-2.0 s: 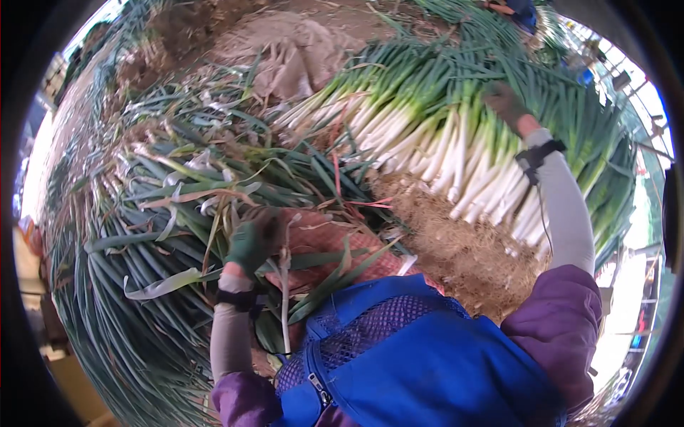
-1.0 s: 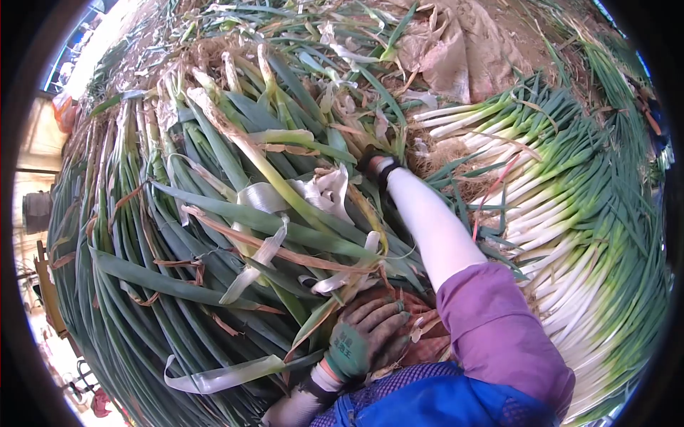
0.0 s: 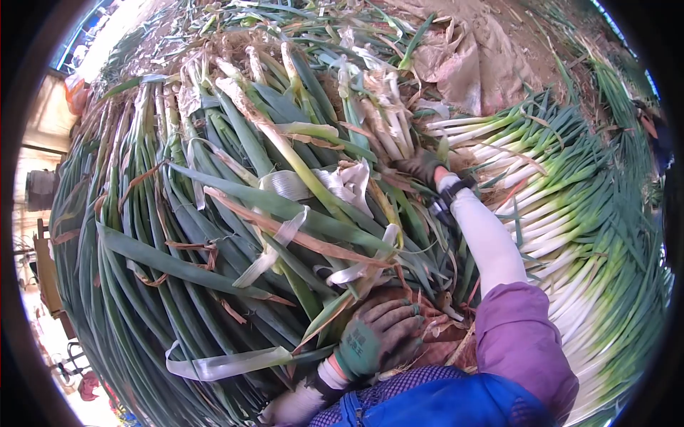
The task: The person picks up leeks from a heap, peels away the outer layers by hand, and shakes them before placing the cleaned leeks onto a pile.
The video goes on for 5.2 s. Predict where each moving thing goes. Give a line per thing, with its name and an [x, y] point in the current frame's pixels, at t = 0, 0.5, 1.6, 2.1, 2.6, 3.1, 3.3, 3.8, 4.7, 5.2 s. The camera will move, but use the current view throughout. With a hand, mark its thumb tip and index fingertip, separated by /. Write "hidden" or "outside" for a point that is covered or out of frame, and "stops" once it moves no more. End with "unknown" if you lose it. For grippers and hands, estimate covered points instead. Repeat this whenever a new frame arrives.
bunch of leeks: [408, 165] [461, 226] [526, 298] [518, 329] [549, 316] hidden hidden outside outside outside
left hand: [417, 339]/[419, 319] [418, 329]/[407, 290] [429, 268]/[395, 229] [526, 300]/[525, 251] [427, 230]/[436, 211] [547, 412]/[590, 376] unknown
right hand: [394, 169]/[399, 155] [452, 226]/[454, 187] [531, 287]/[528, 269] [492, 342]/[494, 321] [535, 320]/[546, 298] unknown

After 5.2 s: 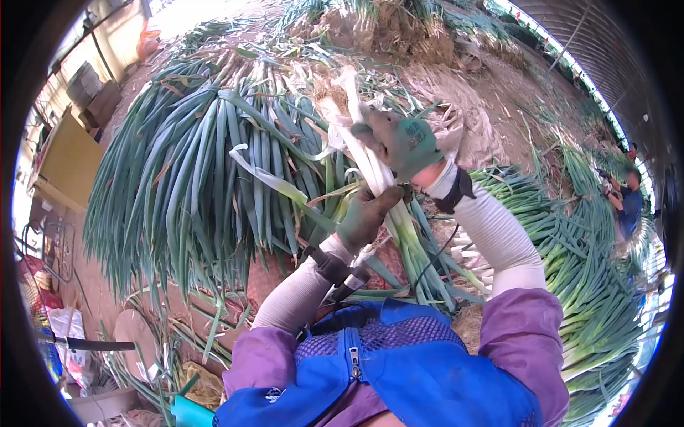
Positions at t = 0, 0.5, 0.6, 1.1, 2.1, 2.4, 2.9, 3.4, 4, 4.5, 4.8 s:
bunch of leeks: [387, 194] [396, 217] [398, 220] [395, 219] [399, 213] [394, 209] [394, 199] [342, 156] [308, 145] [379, 203] [425, 205]
left hand: [396, 191]/[402, 183] [401, 237]/[410, 230] [401, 242]/[407, 237] [398, 236]/[403, 236] [412, 215]/[414, 213] [410, 215]/[411, 214] [400, 209]/[408, 202] [321, 118]/[333, 123] [311, 151]/[304, 134] [353, 225]/[369, 204] [381, 251]/[395, 230]
right hand: [365, 134]/[367, 113] [415, 81]/[407, 65] [404, 144]/[392, 122] [419, 125]/[406, 113] [406, 99]/[413, 90] [445, 51]/[444, 39] [475, 77]/[478, 79] [463, 192]/[467, 188] [358, 183]/[336, 193] [376, 181]/[360, 195] [417, 187]/[409, 192]

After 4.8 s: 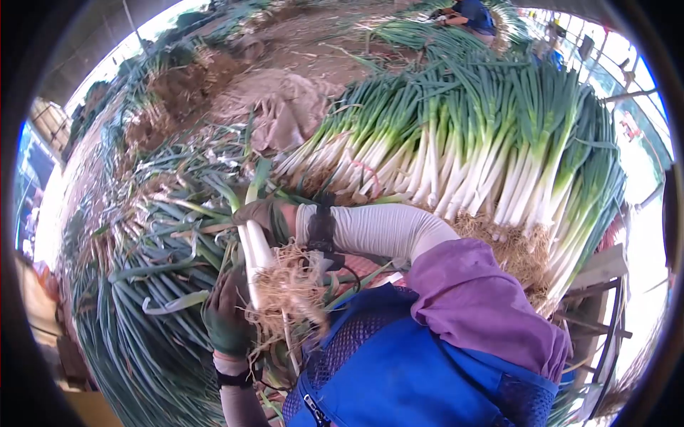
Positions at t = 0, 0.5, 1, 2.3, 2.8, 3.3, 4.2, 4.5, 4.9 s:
bunch of leeks: [252, 219] [486, 62] [572, 195] hidden hidden hidden hidden hidden hidden
bunch of leeks: hidden hidden hidden [254, 183] [250, 181] [248, 182] [131, 193] [161, 248] [146, 265]
left hand: [242, 290]/[233, 269] [260, 268]/[256, 257] [272, 263]/[271, 255] [275, 249]/[268, 235] [268, 239]/[261, 228] [264, 237]/[258, 226] [210, 184]/[215, 173] [233, 214]/[239, 208] [225, 217]/[237, 208]
right hand: [232, 217]/[234, 225] [473, 55]/[459, 41] [572, 212]/[570, 205] [318, 171]/[324, 164] [266, 192]/[271, 183] [268, 195]/[275, 184] [168, 178]/[171, 161] [168, 203]/[144, 160] [131, 145]/[132, 140]

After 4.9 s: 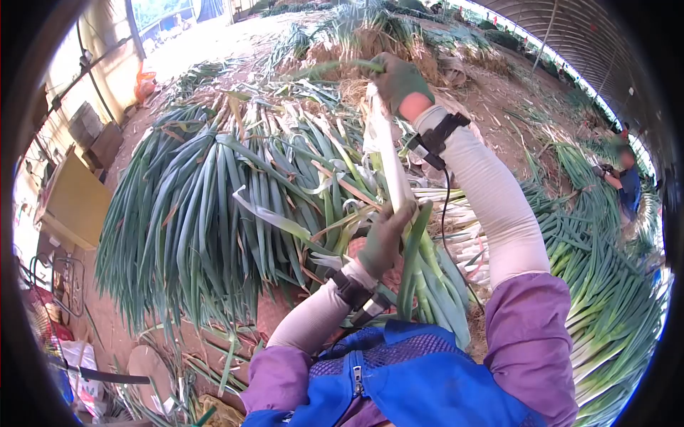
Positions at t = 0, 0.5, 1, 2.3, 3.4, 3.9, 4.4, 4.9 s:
bunch of leeks: [404, 211] [392, 212] [388, 217] [388, 218] [390, 205] [391, 216] [298, 173] [255, 142]
left hand: [412, 211]/[423, 212] [392, 205]/[411, 228] [402, 241]/[406, 239] [401, 246]/[406, 240] [418, 219]/[415, 218] [410, 221]/[405, 216] [291, 156]/[295, 151] [201, 131]/[216, 121]
right hand: [375, 74]/[376, 71] [385, 140]/[378, 135] [430, 41]/[437, 43] [404, 145]/[391, 128] [383, 140]/[383, 132] [402, 71]/[402, 69] [453, 255]/[447, 257] [328, 151]/[320, 130]

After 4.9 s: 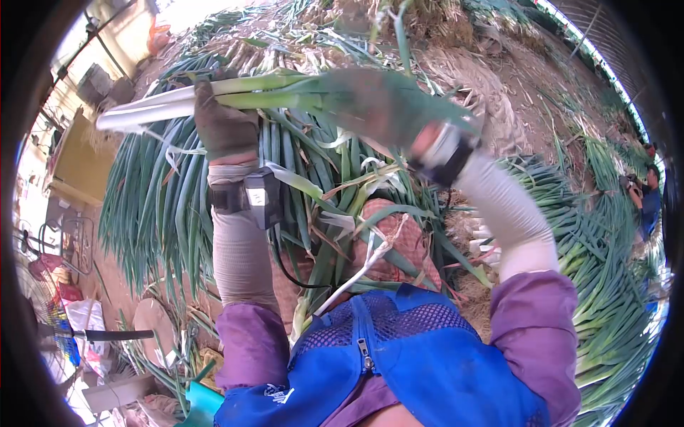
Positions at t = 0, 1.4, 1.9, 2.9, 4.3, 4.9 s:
bunch of leeks: [262, 93] [639, 271] [575, 392] hidden hidden hidden
left hand: [198, 83]/[216, 70] [413, 243]/[419, 222] [418, 251]/[425, 236] [414, 226]/[419, 217] [407, 216]/[417, 208] [407, 216]/[417, 208]
right hand: [348, 106]/[340, 81] [651, 244]/[656, 239] [586, 388]/[587, 393] [438, 175]/[438, 173] [396, 178]/[406, 180] [407, 180]/[422, 178]

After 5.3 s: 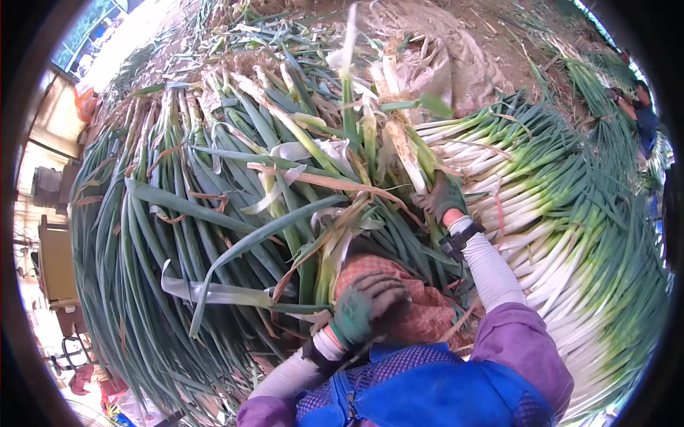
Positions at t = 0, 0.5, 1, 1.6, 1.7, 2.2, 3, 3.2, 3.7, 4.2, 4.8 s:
bunch of leeks: [425, 192] [477, 183] [354, 294] [363, 293] [348, 281] [326, 298] [363, 280] [367, 267] [337, 305] [314, 318] [329, 344]
left hand: [401, 308]/[406, 292] [521, 281]/[488, 189] [300, 315]/[324, 285] [313, 298]/[329, 278] [304, 293]/[315, 276] [265, 277]/[289, 251] [307, 274]/[321, 255] [349, 289]/[358, 255] [298, 302]/[310, 268] [257, 302]/[272, 277] [284, 330]/[302, 307]
right hand: [413, 195]/[431, 173] [419, 157]/[463, 75] [335, 264]/[336, 228] [356, 282]/[355, 245] [335, 259]/[343, 223] [348, 294]/[334, 278] [347, 220]/[353, 215] [357, 255]/[347, 242] [360, 326]/[373, 284] [387, 274]/[385, 213] [348, 363]/[331, 320]

